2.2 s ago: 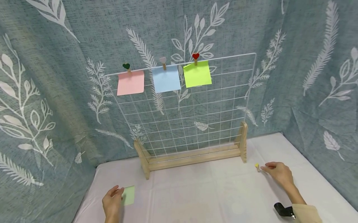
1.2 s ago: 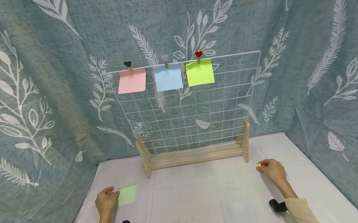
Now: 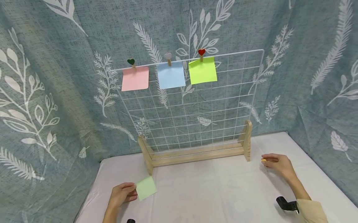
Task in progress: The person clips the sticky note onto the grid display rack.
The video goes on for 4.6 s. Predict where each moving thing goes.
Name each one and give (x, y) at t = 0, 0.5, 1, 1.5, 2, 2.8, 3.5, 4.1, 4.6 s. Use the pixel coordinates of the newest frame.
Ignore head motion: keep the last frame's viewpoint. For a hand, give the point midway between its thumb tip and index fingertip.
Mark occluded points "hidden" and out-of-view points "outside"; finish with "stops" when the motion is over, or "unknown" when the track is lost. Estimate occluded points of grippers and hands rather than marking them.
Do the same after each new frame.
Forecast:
pale green sticky note: (146, 188) (155, 188) (163, 183) (170, 177) (179, 173) (191, 163) (201, 147) (210, 137) (223, 123)
wooden clothespin with yellow heart: (263, 161) (261, 156) (260, 150) (258, 142) (254, 140) (254, 130) (249, 123) (247, 113) (244, 103)
left hand: (131, 183) (140, 178) (149, 171) (156, 167) (163, 163) (175, 154) (185, 139) (193, 128) (203, 115)
right hand: (252, 157) (249, 152) (249, 144) (246, 138) (243, 136) (243, 126) (239, 120) (238, 111) (235, 102)

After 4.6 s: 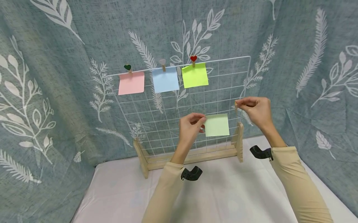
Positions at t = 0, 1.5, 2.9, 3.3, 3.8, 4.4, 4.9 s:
pale green sticky note: (217, 125) (233, 89) (229, 75) (228, 73) stops
wooden clothespin with yellow heart: (236, 105) (248, 69) (230, 54) (229, 55) (228, 55) stops
left hand: (198, 118) (212, 82) (207, 70) (207, 70) (209, 67) (210, 67) (211, 74)
right hand: (228, 104) (238, 73) (226, 58) (224, 58) (223, 59) (220, 58) (219, 54)

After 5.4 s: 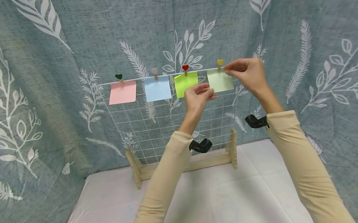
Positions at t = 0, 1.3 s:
left hand: (205, 88) (191, 119)
right hand: (217, 71) (208, 112)

